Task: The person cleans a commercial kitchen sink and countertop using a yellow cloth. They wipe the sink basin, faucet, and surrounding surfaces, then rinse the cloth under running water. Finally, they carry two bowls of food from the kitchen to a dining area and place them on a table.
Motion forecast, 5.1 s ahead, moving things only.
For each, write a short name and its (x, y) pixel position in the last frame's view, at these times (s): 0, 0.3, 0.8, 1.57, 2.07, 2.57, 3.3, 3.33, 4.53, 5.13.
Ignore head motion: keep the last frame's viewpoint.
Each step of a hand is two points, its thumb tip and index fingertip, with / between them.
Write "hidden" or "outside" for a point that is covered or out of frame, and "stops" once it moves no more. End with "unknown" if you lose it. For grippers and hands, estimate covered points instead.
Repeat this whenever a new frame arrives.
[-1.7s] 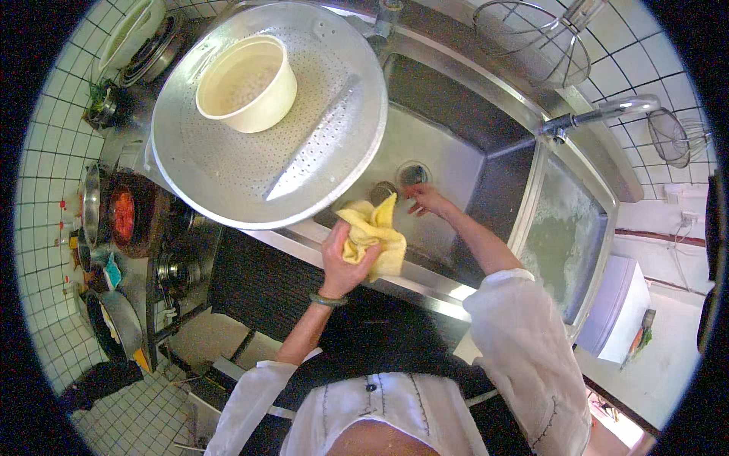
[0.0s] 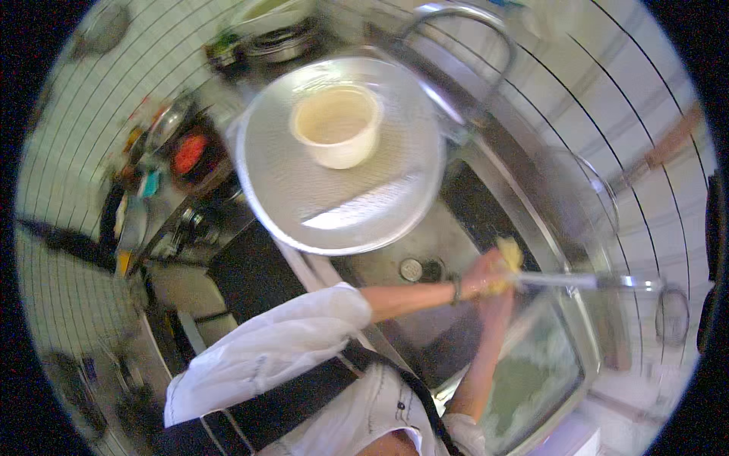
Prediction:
yellow cloth: (506, 262) (477, 269) (498, 276) (476, 253) (481, 249) (502, 267) (506, 300) (502, 301) (527, 290) (430, 350)
small metal drain strainer: (410, 269) (410, 269) (410, 269) (410, 269) (410, 269) (410, 269) (410, 269) (410, 269) (422, 265) (435, 265)
left hand: (509, 275)/(508, 255) (482, 232)/(494, 249) (486, 245)/(508, 268) (458, 224)/(464, 227) (501, 231)/(505, 236) (505, 252)/(507, 226) (458, 274)/(456, 268) (463, 273)/(462, 267) (407, 275)/(421, 263) (413, 287)/(421, 270)
right hand: (506, 282)/(500, 270) (483, 262)/(489, 259) (526, 269)/(521, 261) (496, 267)/(490, 259) (503, 271)/(503, 266) (540, 263)/(533, 260) (538, 297)/(541, 291) (531, 296)/(534, 290) (562, 275)/(563, 264) (419, 360)/(421, 360)

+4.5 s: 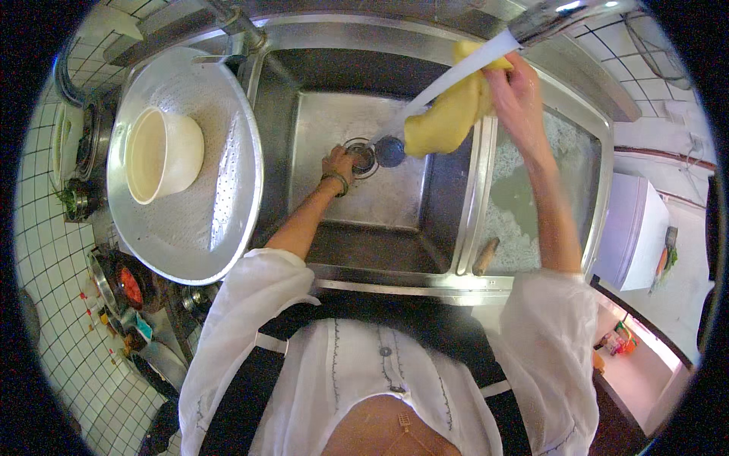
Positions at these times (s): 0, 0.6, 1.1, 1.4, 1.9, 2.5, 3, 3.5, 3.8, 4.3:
yellow cloth: (452, 112) (427, 227) (305, 202) (296, 79) (317, 118) (354, 84) (362, 110) (383, 99) (376, 123) (399, 124)
left hand: (353, 176)/(355, 156) (336, 205)/(332, 181) (283, 266)/(282, 234) (301, 262)/(302, 231) (299, 224)/(301, 198) (324, 227)/(327, 205) (333, 211)/(337, 198) (377, 115)/(390, 109) (352, 113)/(371, 108) (375, 120)/(387, 120)
right hand: (480, 63)/(471, 50) (424, 245)/(427, 242) (271, 200)/(271, 205) (290, 71)/(283, 75) (337, 102)/(335, 99) (321, 63)/(326, 58) (400, 123)/(398, 120) (363, 127)/(375, 129) (385, 98)/(385, 101) (409, 80)/(409, 90)

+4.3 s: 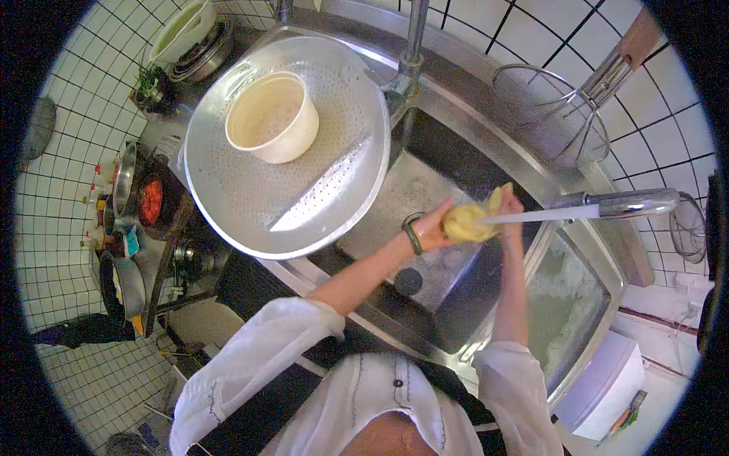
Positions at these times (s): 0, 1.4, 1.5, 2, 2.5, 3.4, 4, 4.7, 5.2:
yellow cloth: (470, 221) (472, 235) (471, 231) (461, 235) (480, 235) (408, 214) (402, 202) (376, 247) (373, 250)
yellow cloth: hidden hidden hidden (436, 224) (436, 224) (436, 224) (427, 227) (471, 216) (471, 216)
round sink stopper: (408, 280) (408, 280) (408, 280) (408, 280) (408, 280) (408, 280) (408, 280) (404, 280) (421, 230)
left hand: (455, 208)/(463, 213) (497, 200)/(488, 200) (493, 191)/(487, 188) (457, 209)/(470, 227) (484, 229)/(495, 235) (405, 233)/(401, 228) (411, 231)/(404, 230) (380, 279)/(376, 258) (377, 278)/(369, 257)
right hand: (496, 191)/(491, 199) (487, 221)/(490, 199) (475, 225)/(480, 206) (517, 220)/(519, 224) (548, 225)/(543, 218) (423, 208)/(428, 204) (433, 237)/(438, 222) (405, 280)/(409, 263) (412, 255)/(413, 238)

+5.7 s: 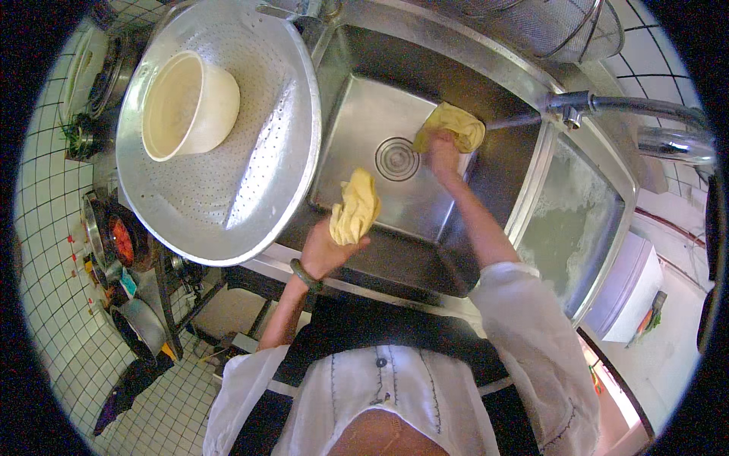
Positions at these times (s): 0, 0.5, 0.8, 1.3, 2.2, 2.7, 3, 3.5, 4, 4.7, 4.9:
yellow cloth: (357, 206) (383, 173) (349, 236) (294, 244) (271, 254) stops
yellow cloth: (452, 127) (434, 150) (430, 150) (441, 153) (448, 189) (474, 192) (451, 163) (434, 152) (480, 165) (477, 160) (480, 124)
left hand: (367, 241)/(355, 215) (408, 208)/(402, 197) (358, 279)/(332, 229) (286, 271)/(268, 249) (448, 158)/(463, 170) (490, 187)/(500, 191) (470, 172)/(461, 173) (442, 158)/(431, 144) (411, 145)/(424, 143) (422, 142)/(423, 119) (392, 118)/(394, 105)
right hand: (425, 150)/(426, 139) (451, 136)/(455, 122) (429, 167)/(436, 147) (445, 154)/(453, 129) (458, 145)/(452, 143) (482, 141)/(446, 138) (433, 128)/(426, 137) (441, 116)/(441, 117) (525, 164)/(519, 135) (516, 153)/(516, 146) (549, 143)/(546, 138)

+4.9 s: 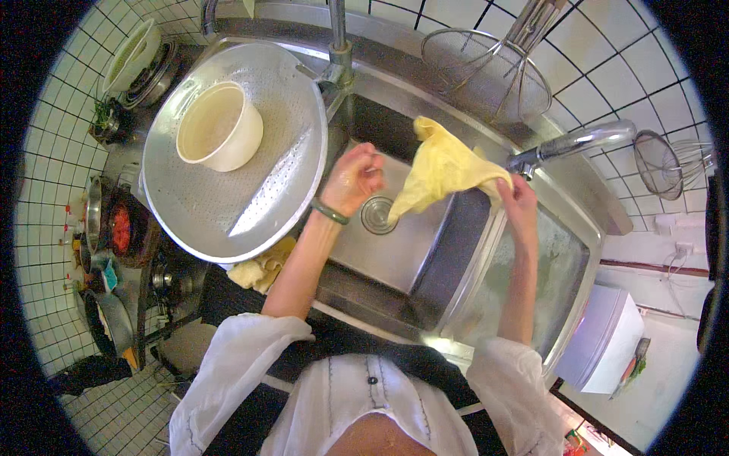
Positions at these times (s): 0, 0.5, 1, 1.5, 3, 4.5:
yellow cloth: (442, 169) (431, 205) (433, 193) (436, 183) (426, 191) (462, 211)
left hand: (376, 162)/(378, 153) (426, 199)/(447, 191) (411, 157)/(450, 166) (449, 190)/(450, 189) (431, 188)/(437, 183) (479, 214)/(486, 219)
right hand: (500, 182)/(499, 179) (447, 254)/(437, 240) (524, 177)/(532, 174) (455, 182)/(450, 179) (520, 170)/(524, 174) (457, 195)/(441, 158)

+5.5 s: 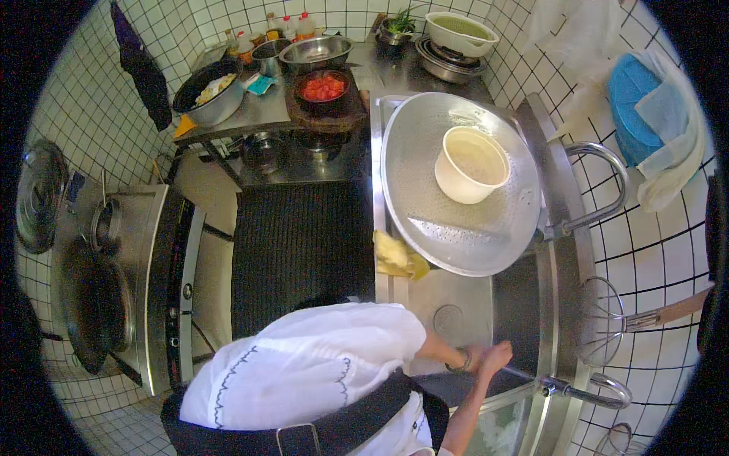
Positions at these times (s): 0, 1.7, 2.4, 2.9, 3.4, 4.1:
yellow cloth: hidden (315, 111) (369, 40) (373, 71) (457, 111) (450, 128)
left hand: (480, 373)/(483, 361) (301, 105)/(311, 90) (343, 86)/(348, 85) (355, 84)/(360, 84) (367, 86)/(372, 86) (352, 83)/(359, 82)
right hand: (507, 339)/(498, 347) (328, 100)/(320, 105) (367, 48)/(369, 50) (378, 80)/(371, 73) (464, 119)/(464, 107) (442, 131)/(447, 127)

